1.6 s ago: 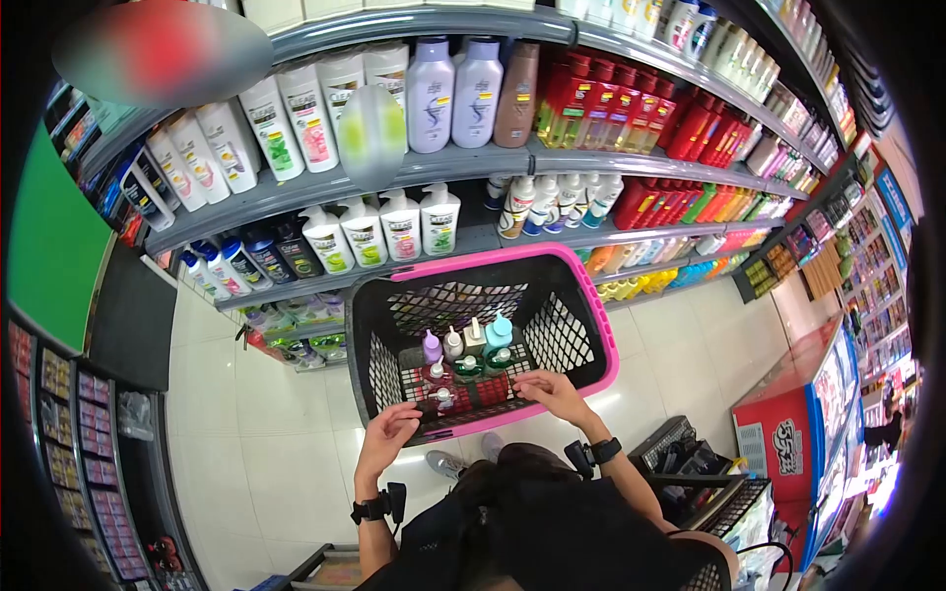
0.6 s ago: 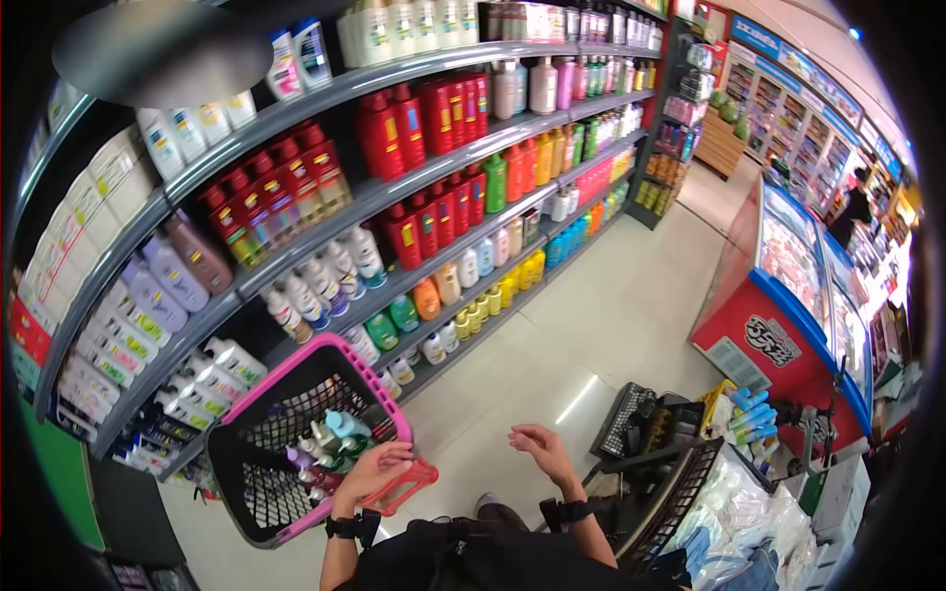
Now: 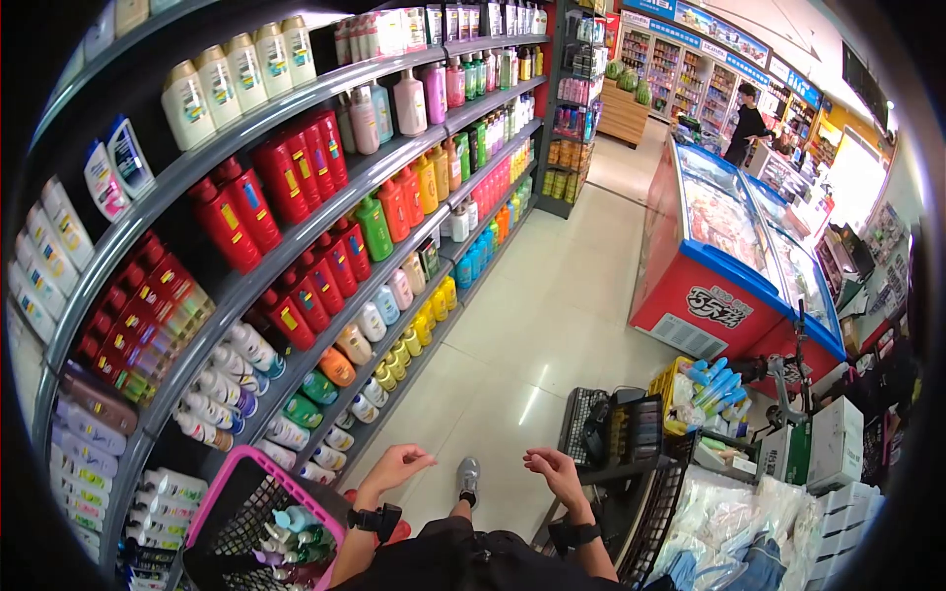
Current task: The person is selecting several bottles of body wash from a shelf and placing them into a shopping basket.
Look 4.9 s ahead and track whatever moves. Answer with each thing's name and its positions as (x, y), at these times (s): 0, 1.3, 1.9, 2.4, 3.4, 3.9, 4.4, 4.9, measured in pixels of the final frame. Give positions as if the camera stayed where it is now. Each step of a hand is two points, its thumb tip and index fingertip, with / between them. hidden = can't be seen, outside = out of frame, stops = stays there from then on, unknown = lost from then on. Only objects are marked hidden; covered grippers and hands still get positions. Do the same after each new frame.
left hand: (432, 458)/(432, 460) (553, 201)/(551, 203) (559, 145)/(558, 147) (563, 127)/(561, 129) (536, 83)/(532, 83) (524, 64)/(517, 61) stops
right hand: (538, 455)/(531, 455) (599, 205)/(593, 209) (594, 152)/(591, 156) (592, 132)/(589, 134) (551, 82)/(547, 83) (533, 52)/(530, 48) (525, 46)/(521, 37) (531, 49)/(530, 37)

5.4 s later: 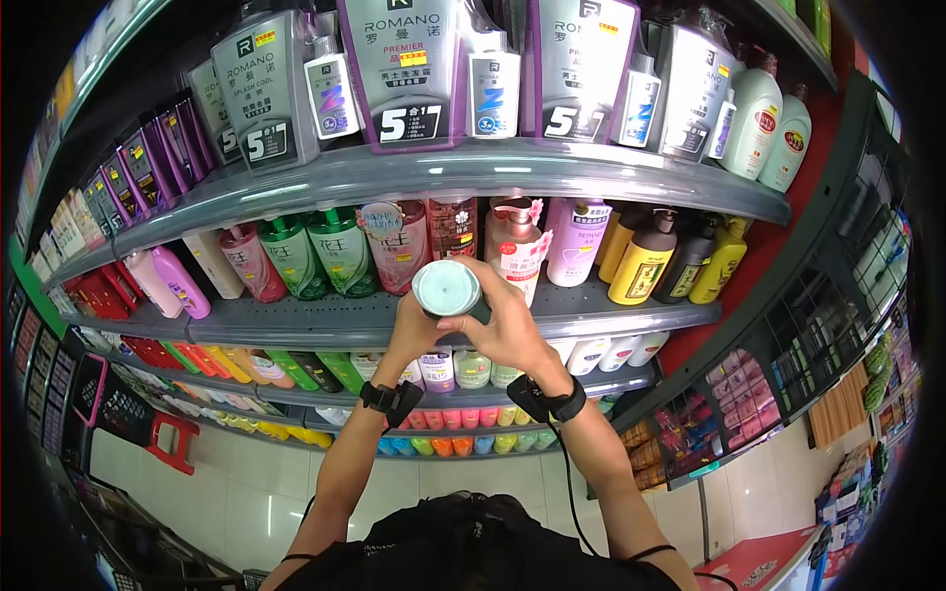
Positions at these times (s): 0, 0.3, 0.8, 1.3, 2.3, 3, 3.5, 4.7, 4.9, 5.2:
clear green bottle with pale cap: (445, 291) (473, 311) (487, 395) (440, 456) (225, 531) (134, 478) (101, 456) (61, 429) (59, 424) (53, 415)
left hand: (463, 322)/(451, 287) (476, 339)/(463, 292) (495, 443)/(483, 400) (442, 503)/(441, 480) (218, 562)/(225, 550) (134, 491)/(138, 488) (100, 468)/(104, 464) (62, 436)/(65, 438) (59, 433)/(63, 433) (52, 424)/(55, 421)
right hand: (441, 326)/(452, 258) (476, 345)/(488, 270) (511, 407)/(512, 352) (456, 421)/(432, 408) (181, 509)/(179, 508) (102, 447)/(105, 456) (75, 430)/(78, 437) (48, 410)/(51, 416) (47, 407)/(49, 411) (43, 399)/(46, 404)

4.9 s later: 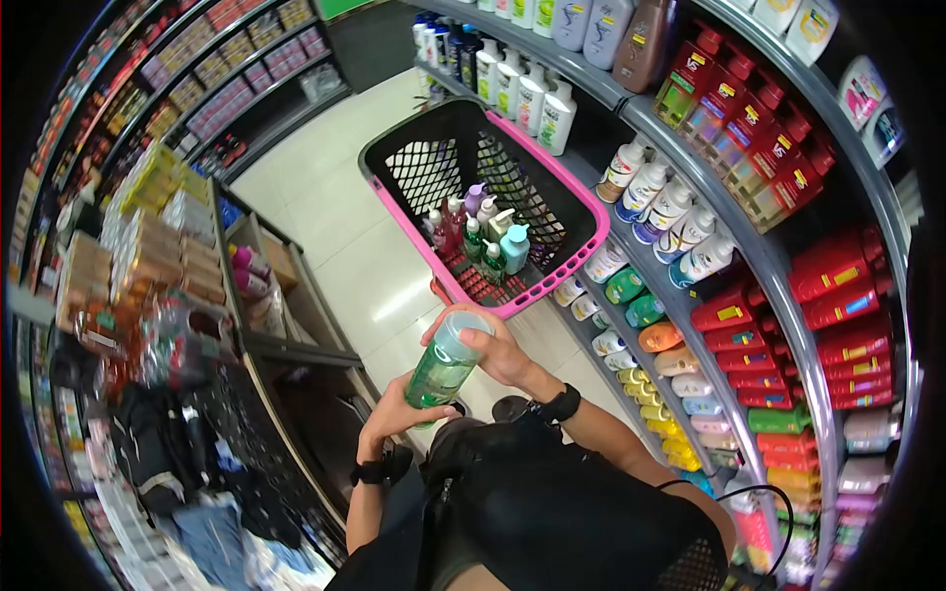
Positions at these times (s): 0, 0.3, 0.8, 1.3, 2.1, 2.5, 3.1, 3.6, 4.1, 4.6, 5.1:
clear green bottle with pale cap: (446, 362) (396, 283) (412, 195) (444, 155) (444, 189) (439, 205) (446, 221) stops
left hand: (453, 411)/(441, 384) (374, 321)/(380, 294) (376, 206)/(393, 191) (415, 144)/(434, 137) (436, 165)/(446, 169) (446, 187)/(436, 187) (451, 208)/(442, 203) (452, 201)/(443, 200) (434, 147)/(441, 150) (361, 108)/(364, 112) (356, 122)/(365, 123)
right hand: (464, 332)/(440, 325) (404, 238)/(387, 238) (401, 168)/(410, 145) (445, 122)/(456, 108) (435, 173)/(452, 163) (435, 189)/(449, 179) (442, 206)/(457, 199) (439, 206)/(456, 205) (446, 182)/(454, 187) (439, 156)/(438, 158) (422, 171)/(422, 176)

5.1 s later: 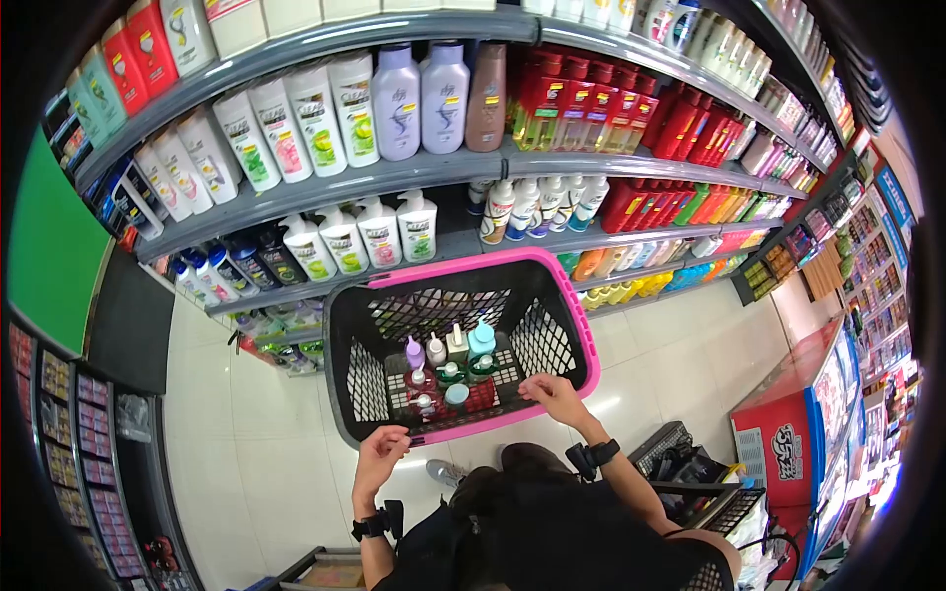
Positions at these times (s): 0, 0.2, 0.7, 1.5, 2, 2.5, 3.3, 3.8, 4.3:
left hand: (409, 442)/(406, 431) (452, 430)/(450, 418) (663, 383)/(656, 372) (744, 328)/(740, 326) (774, 290)/(770, 290) (798, 286)/(794, 286) (814, 266)/(812, 267) (811, 251)/(809, 252) (817, 238)/(814, 238)
right hand: (529, 387)/(524, 389) (567, 388)/(561, 382) (702, 378)/(696, 377) (764, 361)/(760, 361) (788, 326)/(784, 326) (807, 309)/(804, 309) (823, 282)/(820, 283) (820, 264)/(818, 264) (820, 250)/(818, 250)

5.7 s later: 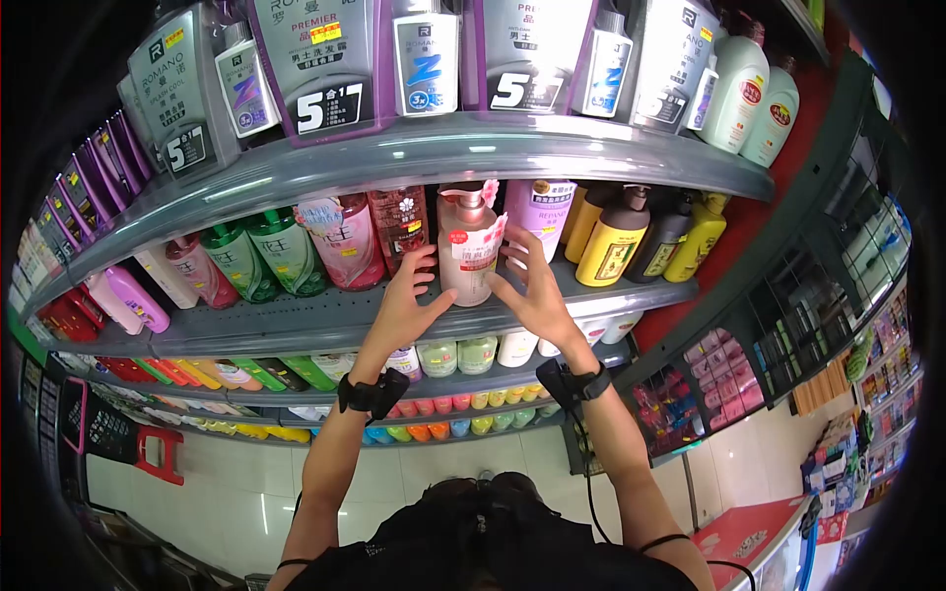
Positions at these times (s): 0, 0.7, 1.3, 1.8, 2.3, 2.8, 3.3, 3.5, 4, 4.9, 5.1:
pale pink pump bottle with floral tag: (469, 248) (470, 245) (481, 267) (498, 287) (502, 331) (424, 445) (316, 549) (286, 560) (197, 538) (118, 487) (102, 484)
left hand: (458, 296)/(434, 247) (496, 301)/(466, 253) (510, 308)/(480, 254) (526, 312)/(502, 259) (526, 375)/(496, 306) (437, 508)/(387, 447) outside/(268, 558) outside/(243, 569) (188, 568)/(170, 541) (104, 497)/(103, 485) (87, 492)/(86, 479)
right hand: (486, 275)/(509, 224) (477, 276)/(505, 227) (499, 301)/(519, 225) (528, 324)/(551, 250) (554, 377)/(559, 284) (427, 511)/(415, 432) (258, 587)/(242, 561) (226, 587)/(222, 577) (140, 526)/(149, 529) (80, 472)/(83, 476) (68, 468)/(72, 472)

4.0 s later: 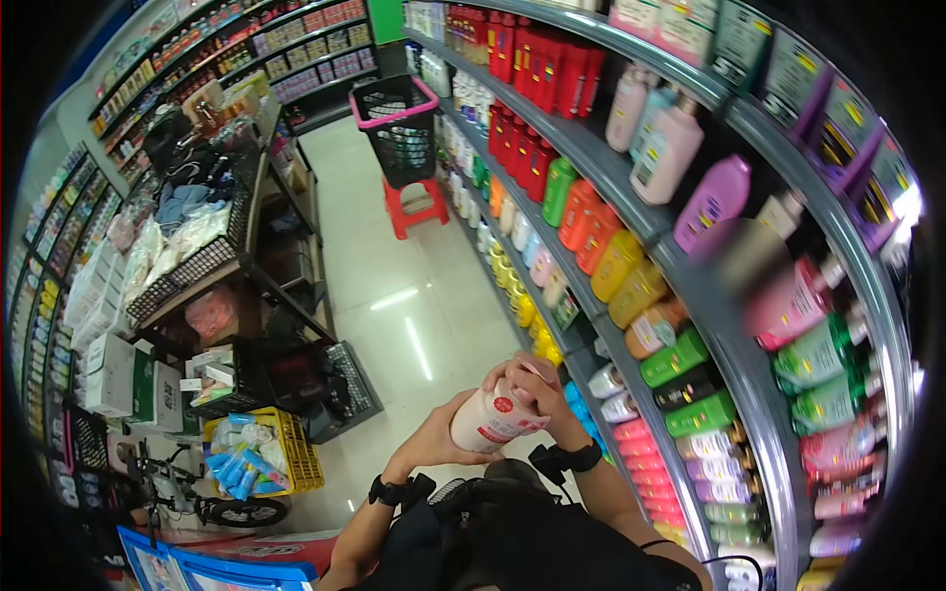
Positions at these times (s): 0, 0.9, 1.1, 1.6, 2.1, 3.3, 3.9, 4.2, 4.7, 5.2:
pale pink pump bottle with floral tag: (498, 412) (389, 177) (360, 147) (334, 118) (331, 90) (347, 63) (371, 72) (374, 86) (377, 101) (381, 112)
left hand: (493, 462)/(488, 398) (388, 205)/(392, 191) (356, 166)/(365, 155) (331, 129)/(336, 127) (329, 96)/(332, 95) (338, 70)/(353, 64) (362, 79)/(378, 74) (363, 89)/(380, 90) (378, 101)/(378, 105) (381, 115)/(379, 117)
right hand: (516, 376)/(517, 387) (387, 151)/(386, 159) (361, 125)/(361, 132) (334, 102)/(332, 110) (336, 83)/(335, 84) (344, 58)/(354, 61) (368, 67)/(375, 70) (371, 80)/(377, 84) (374, 96)/(379, 99) (378, 105)/(383, 110)

